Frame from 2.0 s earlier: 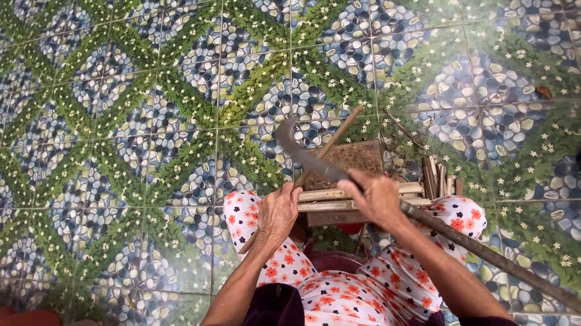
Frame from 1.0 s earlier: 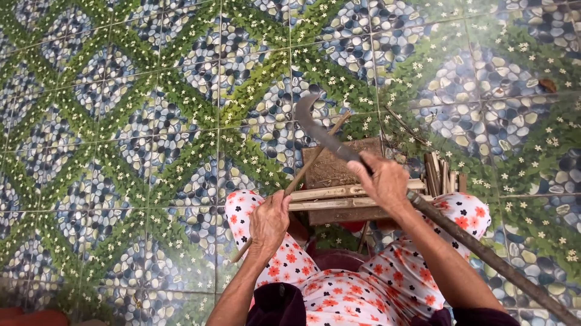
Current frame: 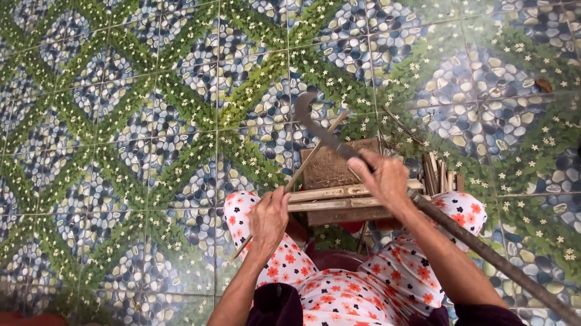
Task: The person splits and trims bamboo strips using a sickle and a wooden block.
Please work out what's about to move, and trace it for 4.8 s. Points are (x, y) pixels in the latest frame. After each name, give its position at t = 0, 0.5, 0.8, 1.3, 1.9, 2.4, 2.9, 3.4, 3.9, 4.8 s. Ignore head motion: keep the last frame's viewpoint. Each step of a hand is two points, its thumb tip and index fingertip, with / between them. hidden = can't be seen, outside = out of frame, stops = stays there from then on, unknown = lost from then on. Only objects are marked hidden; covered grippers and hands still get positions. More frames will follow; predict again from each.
long-handled curved sickle: (343, 149) (360, 131) (356, 132) (355, 137) (328, 181) (346, 151) (368, 127) (333, 178) (343, 162) (328, 193)
flat brown bamboo strip: (290, 185) (289, 187) (286, 185) (288, 188) (306, 172) (301, 186) (304, 206) (302, 189) (301, 188) (306, 178)
left hand: (289, 197)/(283, 192) (286, 198)/(280, 191) (287, 194)/(278, 185) (286, 200)/(280, 188) (301, 190)/(297, 197) (295, 197)/(298, 218) (295, 215)/(298, 230) (297, 198)/(297, 212) (294, 199)/(299, 209) (293, 193)/(293, 213)
right hand: (350, 161)/(360, 159) (366, 145)/(375, 146) (366, 148)/(372, 146) (360, 150)/(372, 150) (338, 192)/(346, 183) (355, 164)/(364, 161) (374, 141)/(383, 143) (344, 193)/(351, 183) (358, 175)/(358, 165) (337, 203)/(343, 190)

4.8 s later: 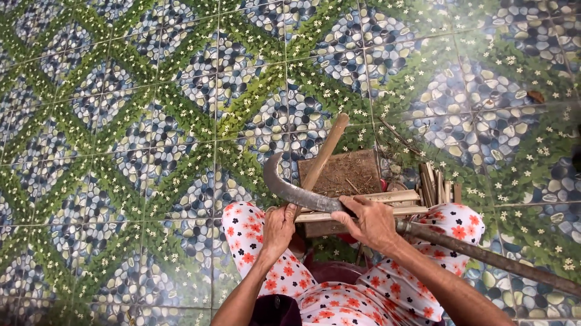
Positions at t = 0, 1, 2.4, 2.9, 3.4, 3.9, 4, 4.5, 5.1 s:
long-handled curved sickle: (325, 204) (363, 142) (348, 162) (383, 138) (335, 197) (334, 197) (342, 178) (360, 155) (361, 152)
flat brown bamboo strip: (303, 189) (300, 225) (302, 213) (295, 209) (301, 202) (301, 204) (300, 210) (299, 202) (303, 205)
left hand: (291, 205)/(291, 224) (291, 229)/(305, 245) (294, 225)/(295, 229) (288, 221)/(285, 223) (298, 212)/(292, 212) (296, 213)/(293, 215) (295, 218)/(290, 222) (305, 218)/(294, 212) (304, 222)/(299, 211)
right hand: (335, 214)/(340, 201) (372, 159)/(377, 149) (362, 177)/(368, 166) (394, 157)/(397, 148) (346, 210)/(352, 197) (345, 209)/(350, 192) (356, 193)/(362, 177) (367, 174)/(375, 169) (370, 172)/(378, 166)

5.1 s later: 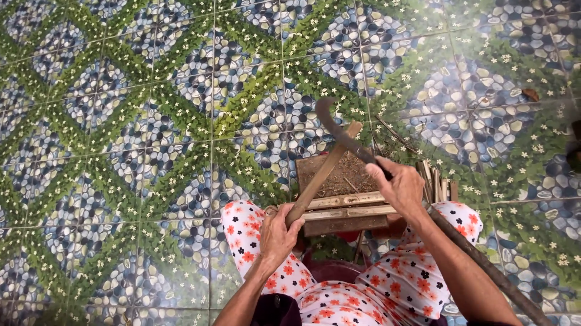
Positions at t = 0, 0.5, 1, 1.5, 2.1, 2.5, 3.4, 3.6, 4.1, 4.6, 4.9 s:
long-handled curved sickle: (360, 151) (349, 161) (336, 184) (330, 199) (347, 163) (360, 148) (355, 152) (337, 177) (362, 148) (343, 169) (343, 164)
left hand: (303, 221)/(297, 210) (307, 223)/(301, 215) (306, 217)/(300, 205) (311, 217)/(303, 209) (306, 214)/(302, 206) (297, 214)/(293, 202) (297, 213)/(292, 205) (298, 208)/(293, 200) (291, 210)/(288, 198) (294, 205)/(291, 198) (292, 211)/(288, 202)
right hand: (368, 171)/(376, 165) (357, 178)/(365, 172) (349, 198)/(353, 183) (339, 211)/(346, 200) (356, 180)/(362, 175) (371, 164)/(374, 155) (365, 165)/(373, 163) (348, 192)/(354, 182) (374, 167)/(378, 155) (353, 182)/(360, 178) (353, 178)/(360, 172)

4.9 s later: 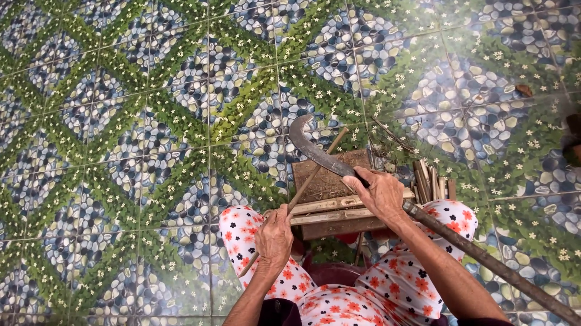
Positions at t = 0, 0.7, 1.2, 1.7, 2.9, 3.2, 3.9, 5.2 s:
long-handled curved sickle: (339, 167) (358, 147) (359, 145) (325, 198) (369, 141) (326, 201) (326, 201) (329, 197)
flat brown bamboo strip: (293, 202) (290, 198) (291, 203) (306, 183) (293, 208) (310, 187) (302, 204) (305, 202)
left hand: (289, 216)/(285, 207) (286, 211)/(283, 203) (283, 218)/(282, 209) (302, 204)/(300, 208) (297, 220)/(292, 209) (304, 213)/(304, 221) (303, 209)/(309, 230) (303, 209)/(311, 223)
right hand: (349, 181)/(356, 174) (363, 164)/(372, 159) (366, 159)/(376, 158) (333, 208)/(339, 195) (378, 155)/(382, 154) (337, 215)/(342, 200) (337, 213)/(341, 199) (339, 212)/(346, 197)

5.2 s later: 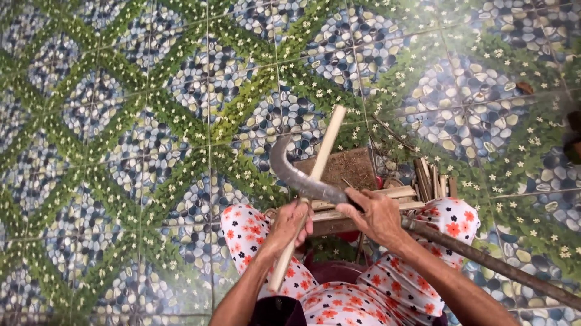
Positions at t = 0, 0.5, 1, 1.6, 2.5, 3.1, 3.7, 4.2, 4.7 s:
long-handled curved sickle: (330, 194) (329, 193) (352, 153) (403, 122) (372, 143) (375, 139) (386, 145) (410, 130) (327, 196)
flat brown bamboo strip: (307, 199) (306, 200) (307, 214) (295, 221) (290, 212) (294, 222) (302, 216) (288, 218) (316, 179)
left hand: (305, 206)/(312, 220) (305, 204)/(311, 214) (308, 223)/(313, 231) (292, 231)/(298, 239) (293, 223)/(291, 213) (293, 239)/(284, 220) (294, 231)/(288, 217) (296, 225)/(289, 214) (319, 204)/(317, 208)
right hand: (341, 209)/(347, 194) (338, 205)/(343, 192) (365, 171)/(368, 158) (409, 136)/(410, 133) (384, 159)/(385, 148) (381, 154)/(383, 147) (380, 161)/(381, 170) (407, 148)/(404, 150) (341, 211)/(342, 188)

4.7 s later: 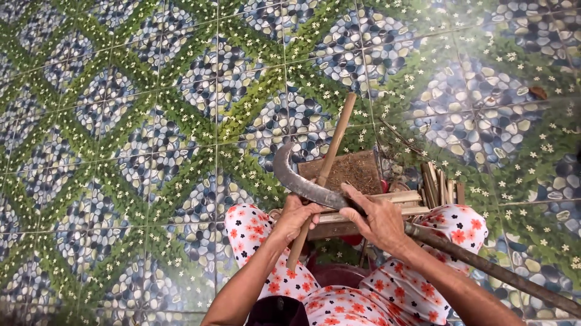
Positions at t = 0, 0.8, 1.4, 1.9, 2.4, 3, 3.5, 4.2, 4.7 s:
long-handled curved sickle: (331, 199) (342, 186) (344, 185) (348, 181) (367, 156) (361, 164) (370, 151) (396, 130) (359, 174)
flat brown bamboo strip: (320, 182) (326, 188) (332, 186) (333, 181) (336, 191) (339, 187) (336, 193) (331, 213) (327, 180)
left hand: (323, 207)/(321, 210) (325, 210)/(328, 192) (333, 209)/(334, 189) (335, 205)/(334, 183) (336, 217)/(329, 192) (341, 213)/(337, 187) (336, 220)/(334, 193) (328, 231)/(343, 209) (329, 202)/(328, 195)
right hand: (345, 214)/(346, 191) (355, 200)/(355, 186) (358, 201)/(360, 186) (361, 193)/(363, 183) (375, 172)/(379, 161) (373, 176)/(376, 165) (378, 167)/(385, 158) (406, 147)/(404, 147) (367, 185)/(376, 175)

